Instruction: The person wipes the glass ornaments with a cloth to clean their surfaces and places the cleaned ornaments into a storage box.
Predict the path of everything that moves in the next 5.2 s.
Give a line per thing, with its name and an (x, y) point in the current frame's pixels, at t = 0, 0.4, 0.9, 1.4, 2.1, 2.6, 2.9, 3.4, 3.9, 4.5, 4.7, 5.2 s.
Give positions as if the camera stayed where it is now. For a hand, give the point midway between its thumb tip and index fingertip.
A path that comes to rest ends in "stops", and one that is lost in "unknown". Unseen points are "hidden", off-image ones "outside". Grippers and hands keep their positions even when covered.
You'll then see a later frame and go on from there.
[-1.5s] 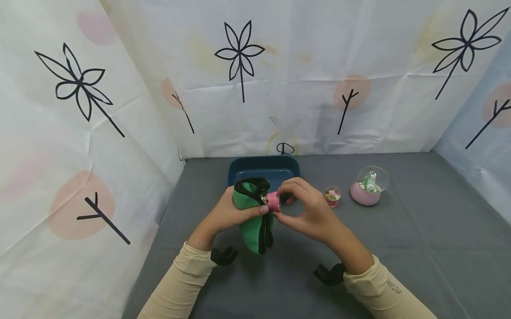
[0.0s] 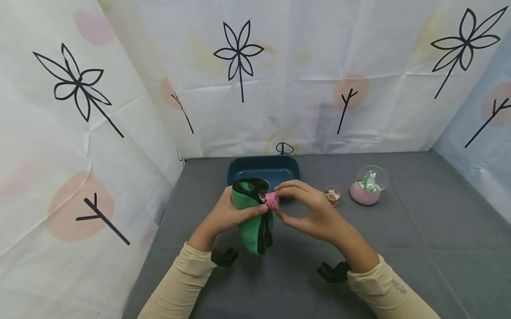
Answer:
small pink-based snow globe: (267, 200) (269, 201) (267, 201) (270, 200) (271, 201) (270, 201) (272, 199) (274, 199) (290, 190) (283, 199) (281, 202) (278, 201)
right hand: (277, 207) (276, 207) (275, 209) (278, 203) (277, 204) (277, 206) (277, 205) (279, 203) (285, 192) (280, 204) stops

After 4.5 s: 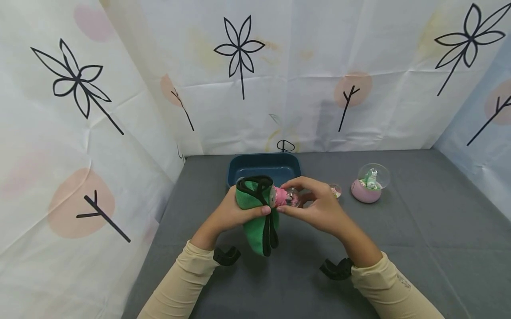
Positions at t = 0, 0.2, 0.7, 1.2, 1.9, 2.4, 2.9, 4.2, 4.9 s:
small pink-based snow globe: (284, 198) (282, 200) (279, 199) (275, 197) stops

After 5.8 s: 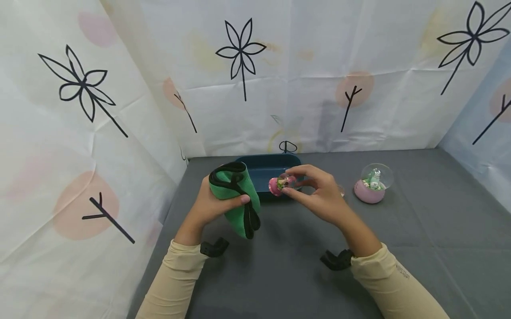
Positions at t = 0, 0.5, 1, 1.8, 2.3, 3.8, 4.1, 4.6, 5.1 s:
green cloth with black trim: (237, 198) (230, 195) (233, 197) (238, 199) (239, 200) (243, 203) stops
small pink-based snow globe: (282, 184) (268, 177) (263, 181) (263, 185) stops
small pink-based snow globe: (340, 191) (340, 191) (340, 191) (340, 191) hidden (334, 194) (333, 194) (332, 190) (319, 182)
left hand: (244, 188) (239, 188) (242, 187) (246, 189) (247, 190) (252, 193) stops
right hand: (284, 185) (266, 174) (258, 181) (269, 179) (298, 179) (332, 194) (331, 193) (328, 189) (322, 182)

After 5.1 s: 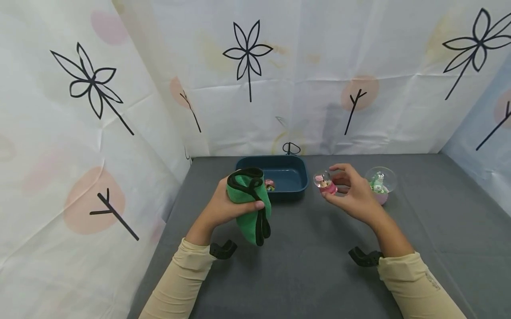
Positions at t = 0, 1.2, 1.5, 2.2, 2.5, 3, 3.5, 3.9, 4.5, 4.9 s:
small pink-based snow globe: (325, 183) (274, 194) (271, 195) (271, 193) (270, 192) (268, 191) stops
right hand: (326, 184) (279, 200) (276, 200) (277, 197) stops

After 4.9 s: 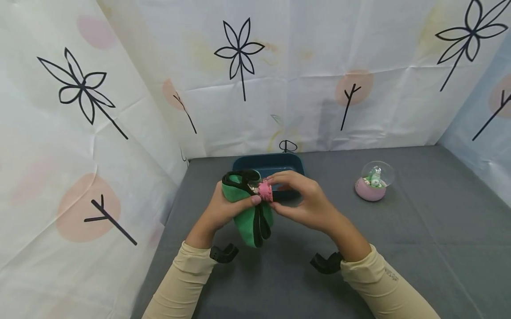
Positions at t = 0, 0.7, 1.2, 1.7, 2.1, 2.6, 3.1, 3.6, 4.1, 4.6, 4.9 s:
small pink-based snow globe: (261, 191) (260, 188) (263, 191) (262, 191) (266, 194) (264, 190) (291, 179) (284, 191) (282, 191) (276, 193) (275, 193)
right hand: (269, 196) (269, 191) (269, 195) (270, 197) (272, 189) (271, 196) (285, 182) (281, 192) (279, 194) stops

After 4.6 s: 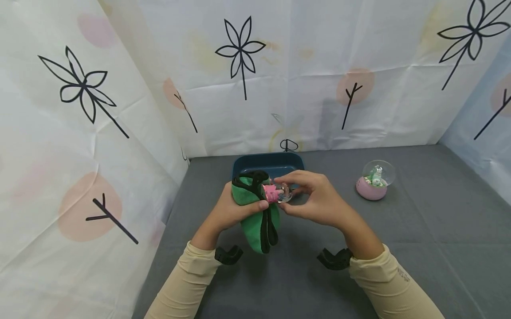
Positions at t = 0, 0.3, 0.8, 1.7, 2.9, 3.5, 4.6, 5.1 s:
small pink-based snow globe: (277, 192) (276, 192) (274, 194) (271, 192) (270, 190) (269, 190) (271, 189) (283, 173)
right hand: (278, 195) (278, 195) (275, 198) (275, 195) (274, 196) (273, 194) (277, 190) (288, 172)

